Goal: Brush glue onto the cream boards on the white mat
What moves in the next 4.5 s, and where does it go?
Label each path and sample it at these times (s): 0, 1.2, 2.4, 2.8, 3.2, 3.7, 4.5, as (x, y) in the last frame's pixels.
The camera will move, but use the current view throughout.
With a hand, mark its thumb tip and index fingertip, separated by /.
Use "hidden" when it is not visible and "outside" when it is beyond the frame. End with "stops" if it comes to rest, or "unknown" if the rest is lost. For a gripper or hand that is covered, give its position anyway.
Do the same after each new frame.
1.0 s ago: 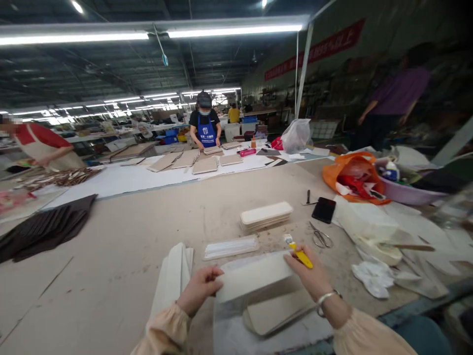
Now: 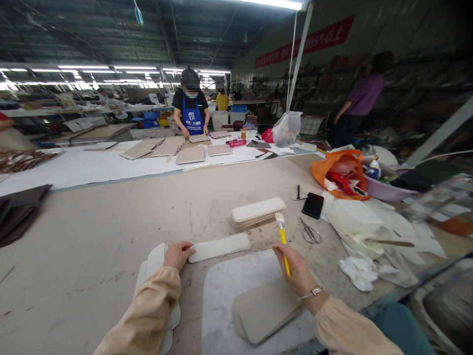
yellow-handled glue brush: (284, 242) (328, 267) (332, 271) (321, 266) (322, 268) (342, 271) (375, 277)
cream rounded board: (220, 247) (226, 252) (282, 299) (280, 299) (280, 295) (285, 295) (306, 294)
grey-beige rounded panel: (271, 307) (271, 307) (271, 307) (271, 307) (271, 307) (275, 301) (295, 294)
left hand: (192, 250)/(193, 249) (218, 252)/(215, 228) (259, 321)/(243, 285) (259, 318)/(241, 284) (253, 310)/(241, 286) (257, 302)/(249, 296) (265, 300)/(258, 300)
right hand: (277, 253)/(271, 245) (320, 274)/(313, 267) (321, 282)/(320, 274) (310, 280)/(310, 270) (309, 282)/(311, 270) (320, 277)/(331, 272) (346, 275)/(362, 275)

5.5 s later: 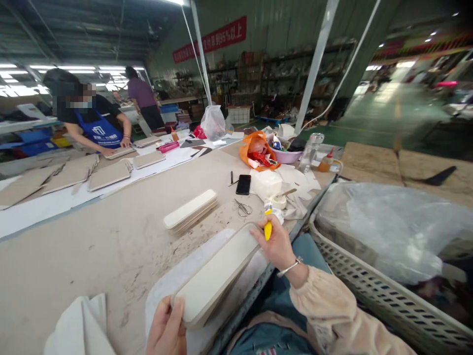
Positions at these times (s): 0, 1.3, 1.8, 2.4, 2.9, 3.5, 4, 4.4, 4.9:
yellow-handled glue brush: (268, 224) (257, 213) (257, 217) (259, 214) (255, 214) (262, 212) (262, 212) (261, 214) (259, 218)
cream rounded board: (220, 271) (237, 265) (240, 267) (239, 272) (238, 277) (244, 262) (242, 265) (243, 267) (250, 282)
grey-beige rounded panel: (222, 275) (238, 267) (240, 269) (239, 274) (238, 279) (244, 264) (242, 267) (242, 269) (249, 283)
right hand: (252, 231)/(262, 226) (242, 220)/(253, 216) (246, 221)/(252, 217) (249, 224)/(254, 216) (247, 224)/(252, 216) (255, 220)/(257, 212) (253, 220)/(258, 212) (251, 222)/(256, 214) (248, 228)/(256, 220)

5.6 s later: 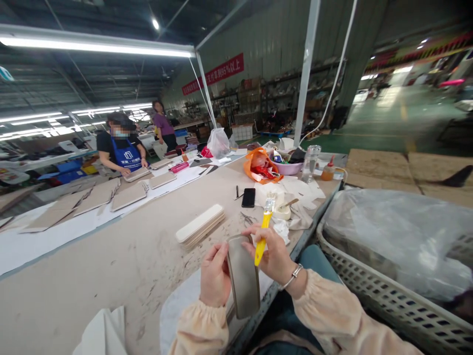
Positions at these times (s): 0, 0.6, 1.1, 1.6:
yellow-handled glue brush: (263, 235) (271, 231) (272, 242) (271, 239)
left hand: (228, 245)/(228, 250) (236, 247)/(235, 251) (236, 245)/(234, 254) (237, 250)/(238, 257)
right hand: (249, 245)/(256, 245) (254, 243)/(264, 239) (259, 254)/(263, 255) (257, 249)/(262, 246)

